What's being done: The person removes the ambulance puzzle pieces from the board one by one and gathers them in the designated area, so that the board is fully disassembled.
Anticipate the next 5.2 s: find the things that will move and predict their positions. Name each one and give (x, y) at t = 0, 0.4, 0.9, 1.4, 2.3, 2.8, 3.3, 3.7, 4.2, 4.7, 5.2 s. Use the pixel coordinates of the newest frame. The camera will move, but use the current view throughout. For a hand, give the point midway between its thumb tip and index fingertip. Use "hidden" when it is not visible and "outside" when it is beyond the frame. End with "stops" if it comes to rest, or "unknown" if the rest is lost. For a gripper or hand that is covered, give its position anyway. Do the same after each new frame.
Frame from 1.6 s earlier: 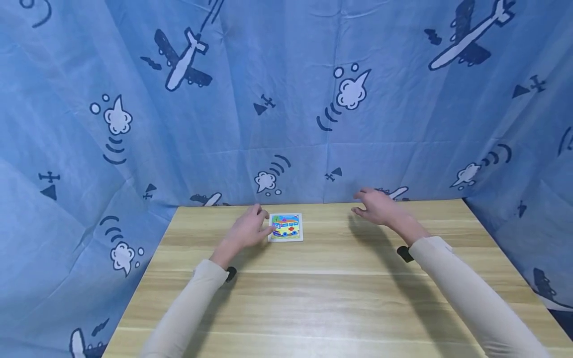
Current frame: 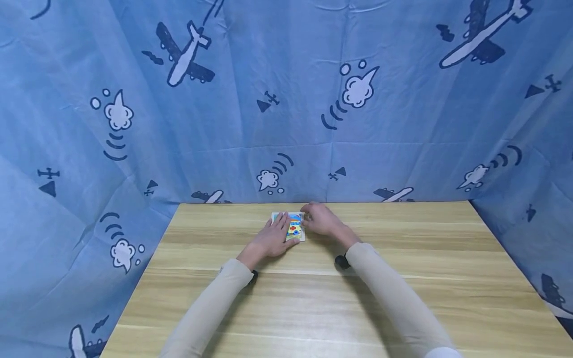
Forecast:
blue corner puzzle piece: (296, 218) (296, 217) (296, 217) (295, 215) (310, 205) (335, 204) (358, 209) (368, 213) (378, 216) stops
right hand: (311, 217) (309, 219) (309, 218) (310, 214) (324, 203) (348, 201) (372, 207) (381, 211) (392, 213) stops

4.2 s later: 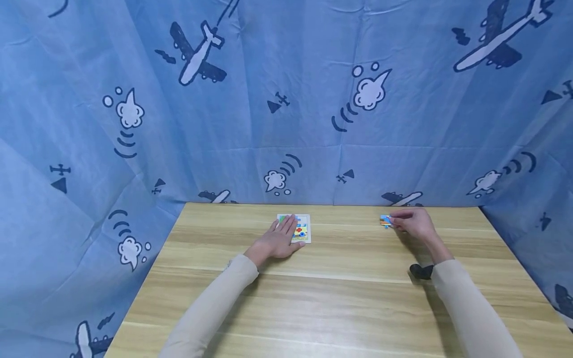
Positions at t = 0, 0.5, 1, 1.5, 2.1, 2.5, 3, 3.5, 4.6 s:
right hand: (400, 217) (399, 219) (398, 219) (397, 216) (373, 208) (346, 206) (320, 214) (307, 220) (306, 219)

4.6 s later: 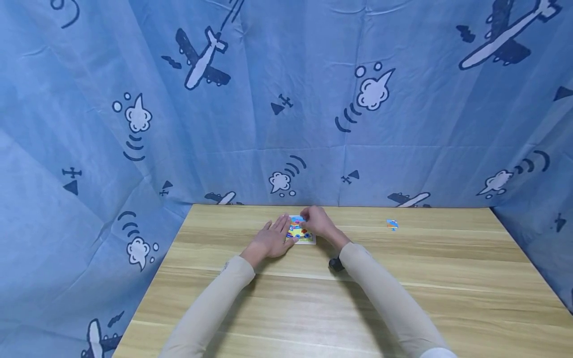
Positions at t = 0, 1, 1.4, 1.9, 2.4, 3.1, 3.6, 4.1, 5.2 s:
blue and red edge puzzle piece: (297, 220) (299, 217) (306, 214) (326, 211) (346, 211) (365, 219) (373, 220) stops
right hand: (311, 220) (313, 216) (320, 212) (342, 208) (361, 209) (380, 216) stops

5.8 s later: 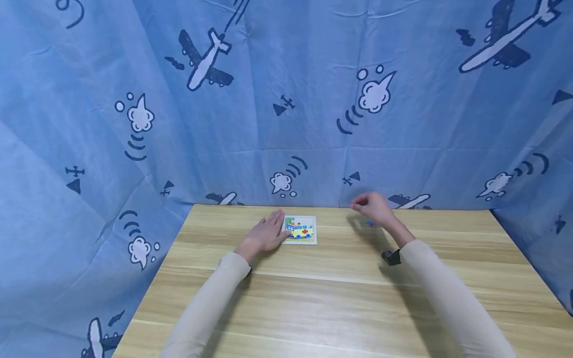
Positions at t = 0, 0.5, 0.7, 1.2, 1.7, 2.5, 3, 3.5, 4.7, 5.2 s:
green corner puzzle piece: (290, 221) (290, 221) (290, 221) (290, 221) (289, 221) (290, 220) (291, 220) (296, 217) (353, 213) (358, 220)
right hand: (360, 206) (328, 211) (317, 214) (305, 220) (302, 221) (301, 220) (302, 219) (309, 211) (367, 209) (372, 217)

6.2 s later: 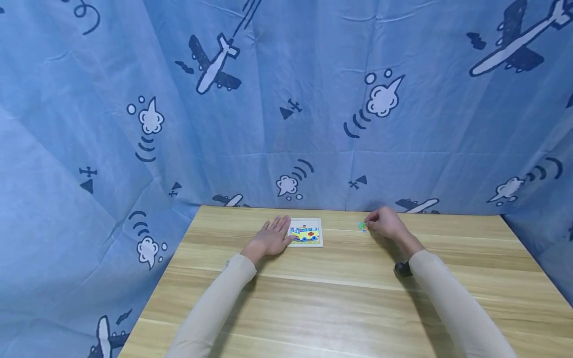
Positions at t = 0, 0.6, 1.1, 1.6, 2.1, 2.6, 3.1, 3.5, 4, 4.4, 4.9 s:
puzzle piece with red cross: (312, 233) (312, 233) (312, 233) (312, 233) (312, 233) (312, 234) (312, 232) (312, 232) (313, 231) (321, 227) (337, 223)
left hand: (302, 227) (302, 226) (306, 225) (317, 228) stops
right hand: (376, 224) (375, 223) (355, 219) (330, 225) (325, 229) (323, 230) (323, 230) (324, 230) (328, 229) (336, 225) (351, 219)

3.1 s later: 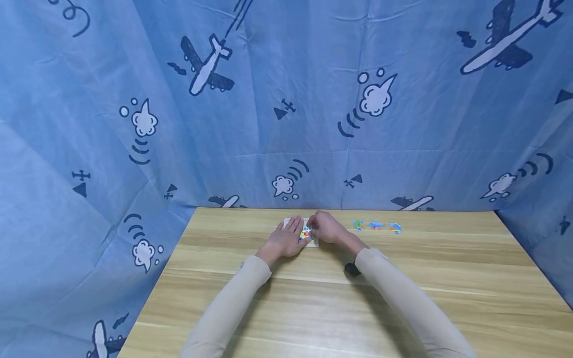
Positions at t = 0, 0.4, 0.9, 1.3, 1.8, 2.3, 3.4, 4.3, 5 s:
puzzle piece with red cross: (308, 232) (309, 231) (309, 231) (317, 226) (332, 222) (358, 222) (400, 238) (399, 242) (399, 247)
right hand: (319, 230) (320, 229) (324, 228) (332, 224) (347, 218) (372, 219) (415, 236) stops

